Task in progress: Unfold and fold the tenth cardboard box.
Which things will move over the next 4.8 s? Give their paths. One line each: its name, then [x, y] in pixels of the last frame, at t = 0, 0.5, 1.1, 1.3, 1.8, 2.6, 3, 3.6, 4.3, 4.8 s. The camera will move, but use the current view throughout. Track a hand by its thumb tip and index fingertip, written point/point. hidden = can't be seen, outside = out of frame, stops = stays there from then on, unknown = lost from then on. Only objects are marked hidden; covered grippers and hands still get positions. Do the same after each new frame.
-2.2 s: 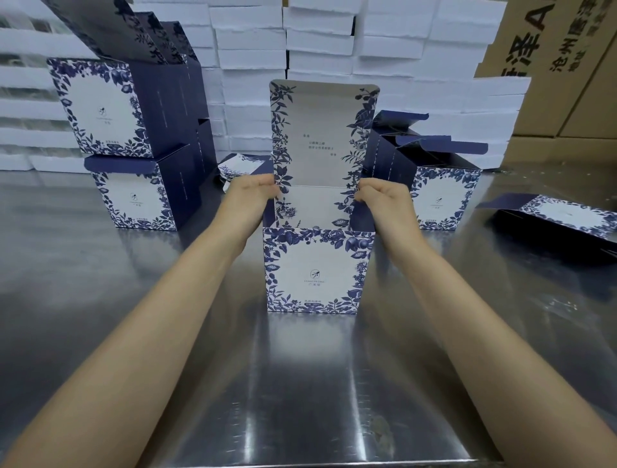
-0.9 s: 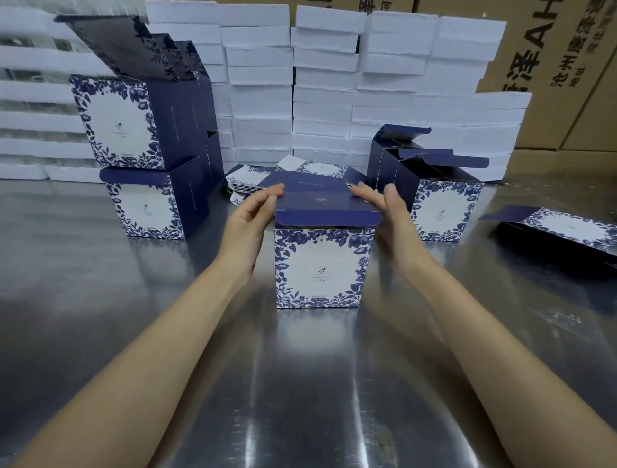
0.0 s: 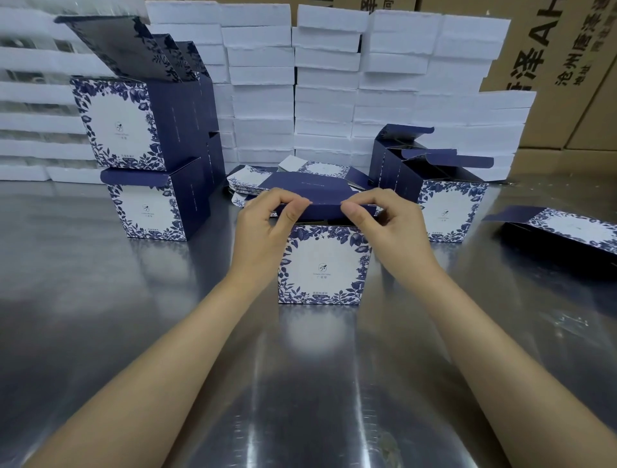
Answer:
navy and white floral cardboard box: [324, 247] [320, 248] [326, 253] [326, 253] [328, 244] [313, 243] [310, 238] [317, 247] [322, 248] [324, 249]
left hand: [304, 193]/[309, 203] [299, 193]/[308, 202] [316, 204]/[319, 212] [319, 203]/[320, 212] [299, 200]/[302, 203] [271, 206]/[282, 200] [261, 195]/[275, 185] [290, 202]/[293, 203] [313, 207]/[314, 214] [314, 200]/[313, 208]
right hand: [343, 203]/[344, 208] [335, 205]/[335, 201] [330, 207]/[333, 207] [335, 205]/[336, 211] [363, 198]/[362, 194] [351, 227]/[333, 212] [335, 232]/[325, 209] [349, 217]/[349, 220] [326, 222]/[330, 228] [338, 214]/[344, 229]

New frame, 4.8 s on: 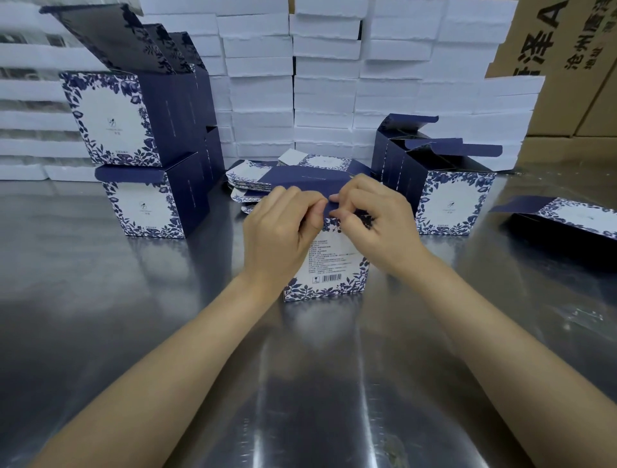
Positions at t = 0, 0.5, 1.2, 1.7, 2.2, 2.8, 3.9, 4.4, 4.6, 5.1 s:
navy and white floral cardboard box: [325, 244] [323, 236] [324, 234] [319, 232] [316, 223] [302, 211] [327, 214] [330, 217] [327, 217] [330, 211]
left hand: [314, 193]/[313, 202] [299, 190]/[309, 204] [309, 195]/[307, 215] [303, 210]/[299, 197] [287, 203]/[272, 174] [278, 198]/[265, 190] [312, 221]/[268, 162] [307, 218]/[283, 165] [305, 216]/[307, 192] [314, 223]/[316, 194]
right hand: [340, 208]/[346, 223] [342, 198]/[359, 216] [351, 193]/[356, 216] [356, 200]/[353, 204] [382, 199]/[383, 178] [350, 220]/[336, 215] [351, 213]/[387, 164] [357, 213]/[366, 167] [349, 218]/[353, 191] [304, 242]/[329, 187]

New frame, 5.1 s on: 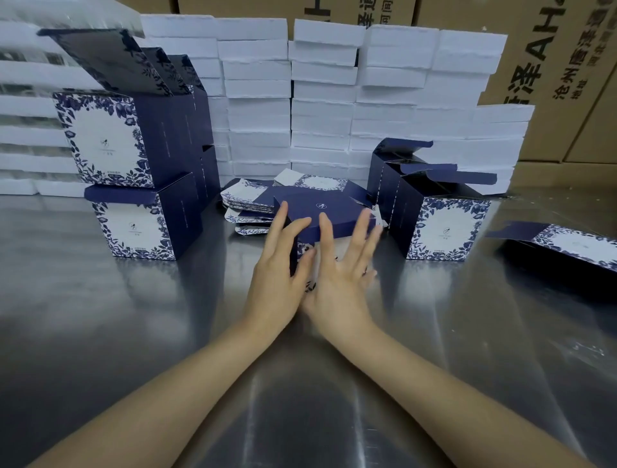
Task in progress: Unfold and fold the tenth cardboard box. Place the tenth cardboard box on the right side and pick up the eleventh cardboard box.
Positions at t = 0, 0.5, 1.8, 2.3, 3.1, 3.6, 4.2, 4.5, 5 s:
navy and white floral cardboard box: [325, 239] [373, 186] [398, 126] [408, 125] stops
navy and white floral cardboard box: [284, 193] [284, 193] [284, 193] [284, 193] [291, 191] [318, 171] [303, 268] [298, 278] [301, 278]
left hand: [309, 250]/[311, 220] [297, 250]/[297, 217] [313, 234]/[282, 213] [270, 244]/[280, 231] [293, 255]/[304, 257] [268, 221]/[261, 214] [236, 230]/[264, 235] [279, 257]/[276, 232] [248, 243]/[240, 231]
right hand: [298, 268]/[325, 213] [344, 211]/[390, 161] [383, 141]/[399, 98] [312, 250]/[312, 238] [352, 205]/[341, 191] [396, 158]/[384, 149] [304, 291]/[302, 256] [301, 288]/[292, 267] [335, 247]/[335, 237]

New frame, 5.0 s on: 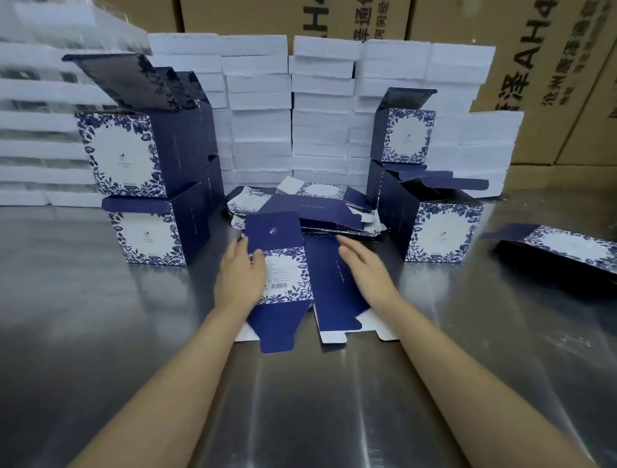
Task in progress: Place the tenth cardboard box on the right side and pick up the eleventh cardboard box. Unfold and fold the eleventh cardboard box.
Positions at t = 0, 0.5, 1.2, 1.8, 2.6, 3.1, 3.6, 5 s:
navy and white floral cardboard box: [307, 280] [314, 241] [319, 230] [298, 239] [319, 234] [324, 237] [330, 242] [355, 247]
left hand: [255, 247]/[247, 236] [247, 223]/[261, 211] [259, 223]/[251, 254] [219, 222]/[240, 225] [282, 238]/[281, 233] [299, 255]/[281, 209] [311, 282]/[315, 228] [335, 294]/[312, 218]
right hand: [338, 250]/[337, 240] [350, 251]/[332, 238] [370, 229]/[352, 238] [359, 250]/[338, 227] [346, 241]/[371, 203] [357, 235]/[339, 211] [359, 237]/[344, 218] [392, 217]/[390, 203]

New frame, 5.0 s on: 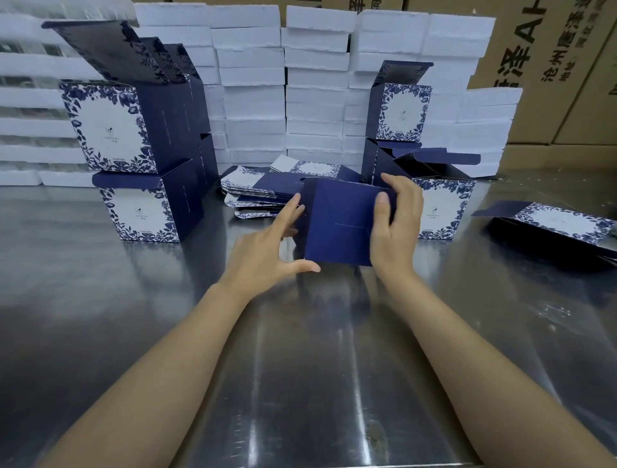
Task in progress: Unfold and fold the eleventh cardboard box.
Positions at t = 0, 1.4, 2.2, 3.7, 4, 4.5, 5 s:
navy and white floral cardboard box: [345, 222] [330, 205] [314, 229] [315, 250] [319, 249] [321, 254] [320, 249]
left hand: [324, 266]/[302, 192] [265, 227]/[267, 231] [289, 222]/[286, 195] [259, 180]/[261, 227] [274, 200]/[286, 188] [276, 204]/[284, 191] [273, 192]/[274, 178]
right hand: [381, 191]/[380, 177] [382, 236]/[387, 207] [348, 208]/[342, 202] [354, 195]/[353, 226] [358, 195]/[344, 198] [352, 205]/[345, 202] [351, 194]/[353, 178]

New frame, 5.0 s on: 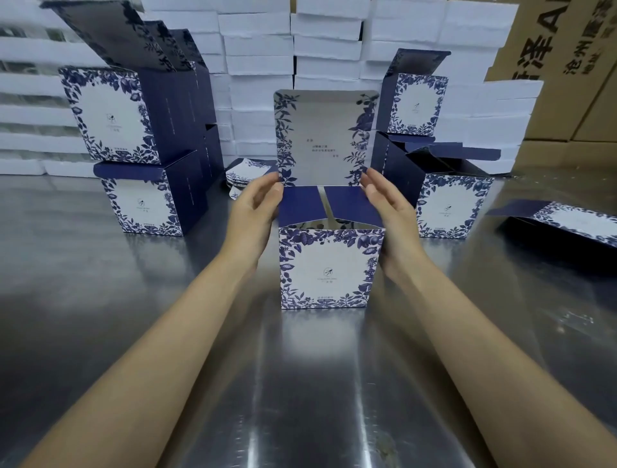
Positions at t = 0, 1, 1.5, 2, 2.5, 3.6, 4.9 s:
navy and white floral cardboard box: [328, 247] [326, 231] [325, 240] [325, 240] [321, 240] [331, 230] [309, 227]
left hand: [280, 185]/[281, 171] [288, 193]/[306, 186] [308, 190]/[311, 184] [318, 190]/[317, 182] [314, 186]/[316, 196] [303, 205]/[309, 197] [301, 197]/[266, 174]
right hand: [362, 189]/[364, 172] [346, 214]/[345, 190] [355, 188]/[351, 184] [344, 189]/[344, 191] [331, 197]/[328, 196] [384, 194]/[361, 190] [330, 216]/[311, 203]

